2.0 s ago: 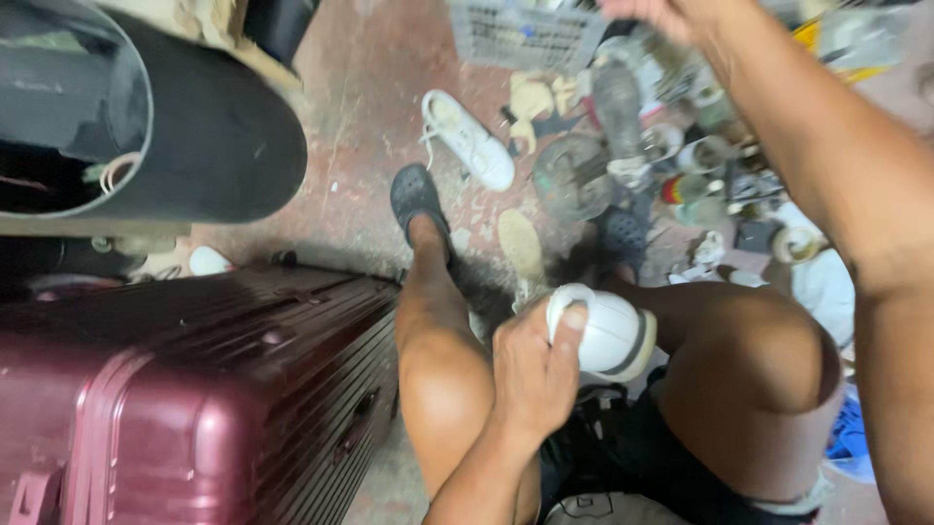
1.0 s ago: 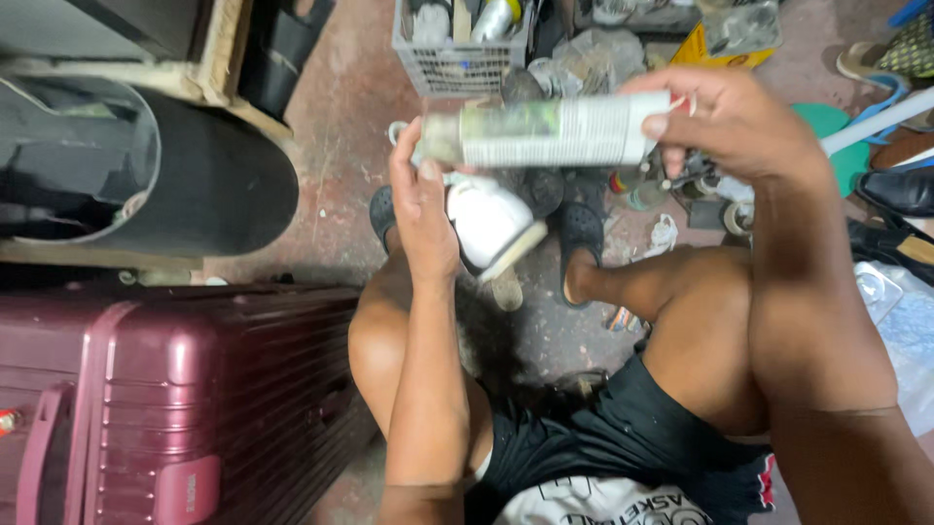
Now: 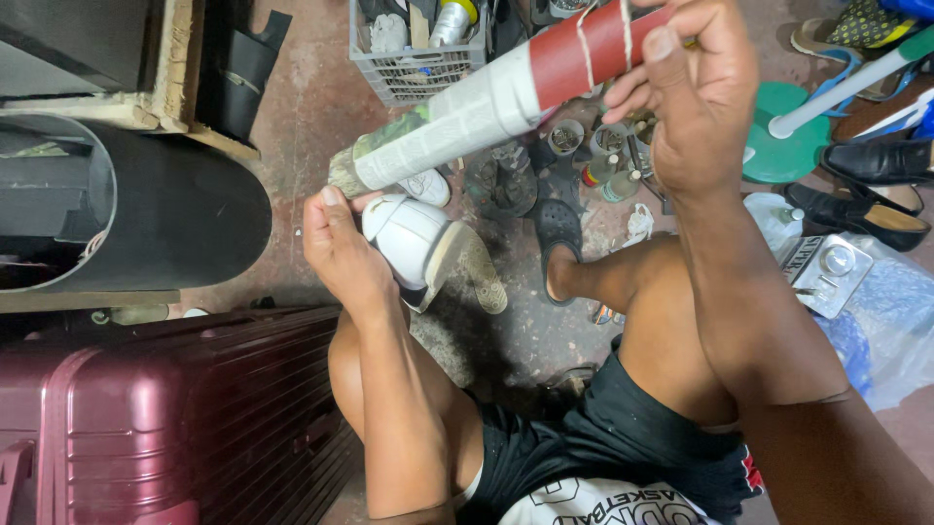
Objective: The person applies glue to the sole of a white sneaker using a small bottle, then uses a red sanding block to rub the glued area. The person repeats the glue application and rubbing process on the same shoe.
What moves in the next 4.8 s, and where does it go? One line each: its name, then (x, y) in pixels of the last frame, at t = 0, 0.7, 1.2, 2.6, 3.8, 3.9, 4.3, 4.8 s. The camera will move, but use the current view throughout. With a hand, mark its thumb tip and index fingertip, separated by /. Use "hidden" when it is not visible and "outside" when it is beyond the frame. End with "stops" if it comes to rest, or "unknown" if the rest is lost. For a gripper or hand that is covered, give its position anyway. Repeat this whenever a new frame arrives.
white sneaker with black stripe: (412, 245) (466, 263) (538, 286) (486, 268) (509, 248) (512, 260) (485, 259) (491, 316)
red sandpaper roll in paper sleeve: (496, 99) (584, 105) (557, 210) (616, 163) (581, 151) (578, 150) (599, 153) (593, 170)
left hand: (329, 193)/(355, 197) (451, 199)/(431, 175) (554, 214)/(539, 199) (518, 210)/(495, 197) (497, 183)/(467, 165) (497, 189)/(491, 179) (483, 192)/(483, 176) (511, 241)/(523, 213)
right hand: (667, 34)/(662, 45) (687, 11)/(678, 19) (530, 143)/(529, 89) (529, 200)/(545, 178) unknown

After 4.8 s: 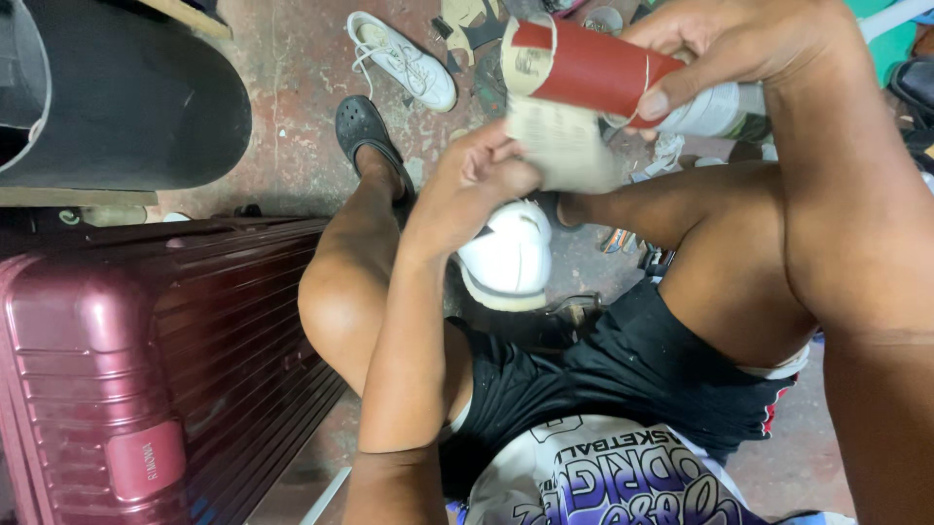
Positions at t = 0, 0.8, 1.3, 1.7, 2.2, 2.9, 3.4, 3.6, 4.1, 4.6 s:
white sneaker with black stripe: (505, 255) (562, 266) (576, 253) (565, 274) (560, 282) (431, 186) (466, 200) (464, 194) (517, 189) (593, 272)
red sandpaper roll in paper sleeve: (642, 85) (611, 158) (601, 159) (610, 141) (639, 134) (754, 13) hidden hidden hidden hidden
torn piece of red sandpaper: hidden hidden hidden hidden (572, 186) (370, 84) (438, 100) (443, 94) (570, 68) (711, 274)
left hand: (538, 167)/(553, 134) (563, 145)/(587, 153) (564, 158)/(548, 165) (553, 154)/(572, 162) (550, 161)/(574, 134) (359, 95)/(353, 108) (421, 101)/(384, 79) (433, 99)/(387, 70) (453, 77)/(431, 46) (490, 169)/(531, 195)
right hand: (652, 112)/(601, 93) (644, 193)/(590, 157) (646, 195)/(597, 156) (652, 187)/(605, 155) (689, 173)/(608, 137) outside outside outside (550, 86)/(534, 30) (699, 270)/(711, 245)

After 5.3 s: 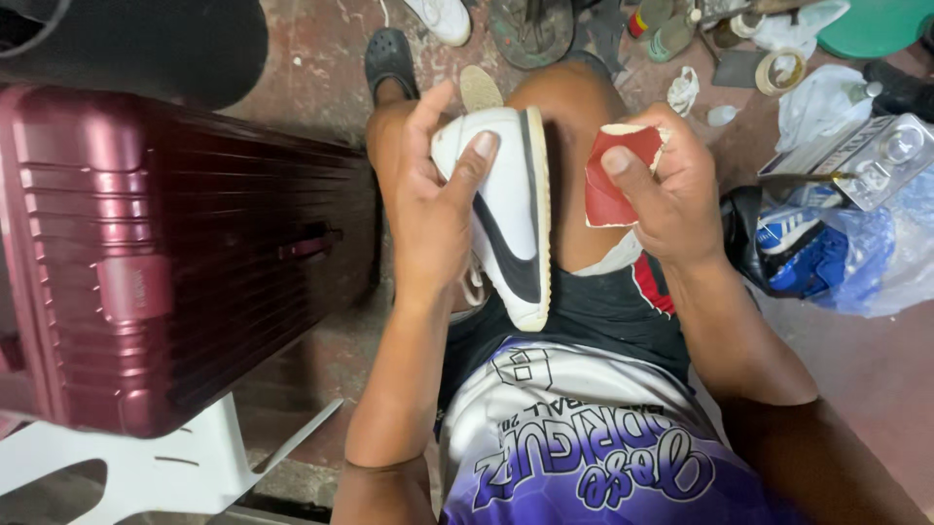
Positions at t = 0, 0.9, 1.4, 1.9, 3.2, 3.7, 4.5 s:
white sneaker with black stripe: (506, 211) (488, 189) (491, 190) (494, 190) (504, 193) stops
torn piece of red sandpaper: (620, 175) (580, 128) (546, 133) (531, 54) (569, 114) (565, 131) (564, 115)
left hand: (504, 147)/(459, 84) (493, 144)/(442, 90) (496, 138)/(443, 91) (502, 144)/(453, 97) (519, 166)/(472, 121) stops
right hand: (621, 150)/(620, 143) (562, 133)/(571, 110) (514, 120)/(541, 101) (507, 58)/(523, 47) (550, 115)/(569, 108) (541, 123)/(568, 102) (537, 127)/(554, 96)

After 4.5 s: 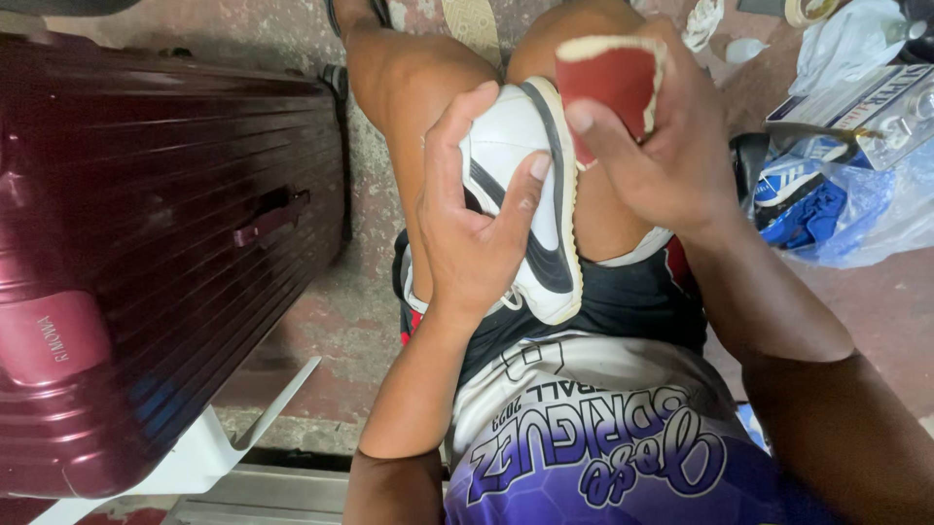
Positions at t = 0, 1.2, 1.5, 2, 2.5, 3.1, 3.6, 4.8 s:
torn piece of red sandpaper: (609, 93) (599, 122) (630, 38) (577, 69) (598, 126) (611, 124) (614, 109) (749, 43)
right hand: (573, 109)/(596, 66) (566, 127)/(592, 82) (597, 44)/(605, 19) (548, 107)/(564, 59) (562, 121)/(582, 86) (563, 116)/(587, 75) (595, 112)/(614, 67) (674, 87)/outside

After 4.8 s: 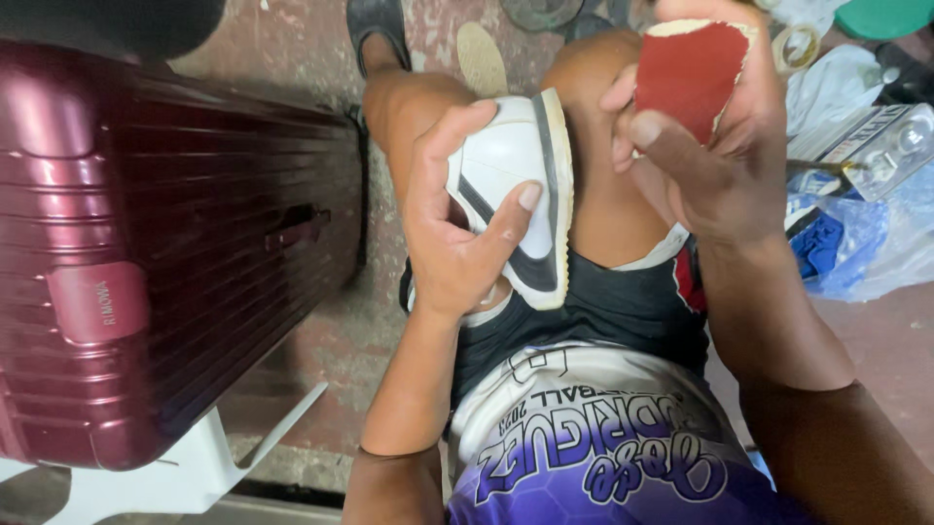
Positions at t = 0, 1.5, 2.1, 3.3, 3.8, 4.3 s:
white sneaker with black stripe: (518, 197) (516, 98) (520, 102) (520, 151) (522, 46) (515, 41)
torn piece of red sandpaper: (690, 79) outside outside (625, 6) outside outside
left hand: (532, 188)/(484, 120) (533, 84)/(493, 14) (539, 77)/(500, 9) (507, 66)/(487, 8) (527, 79)/(517, 46) (523, 83)/(521, 51)
right hand: (635, 113)/(673, 24) (578, 53)/outside (580, 53)/outside (562, 64)/outside (602, 25)/outside (603, 44)/outside

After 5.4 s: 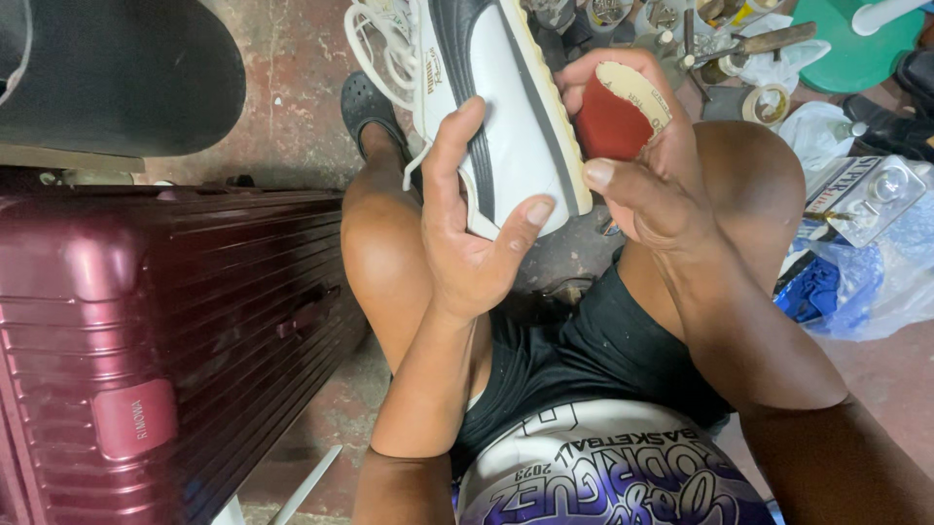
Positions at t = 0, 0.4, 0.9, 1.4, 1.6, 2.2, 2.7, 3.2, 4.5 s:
white sneaker with black stripe: (496, 109) (507, 108) (508, 102) (507, 98) (524, 103) (533, 84) (554, 102) (550, 101) (506, 104)
torn piece of red sandpaper: (620, 114) (631, 119) (637, 119) (645, 121) (658, 123) (658, 129) (681, 95) (674, 113) (630, 121)
left hand: (544, 202)/(472, 124) (559, 222)/(492, 143) (567, 231)/(509, 151) (575, 239)/(525, 165) (584, 251)/(543, 180) (572, 235)/(500, 140) (575, 250)/(520, 157) (564, 250)/(502, 150) (547, 228)/(464, 133)
right hand: (589, 168)/(584, 79) (601, 159)/(591, 89) (609, 149)/(596, 103) (610, 143)/(602, 114) (611, 126)/(611, 115) (615, 126)/(613, 117) (634, 89)/(631, 92) (622, 116)/(626, 107) (587, 145)/(588, 122)

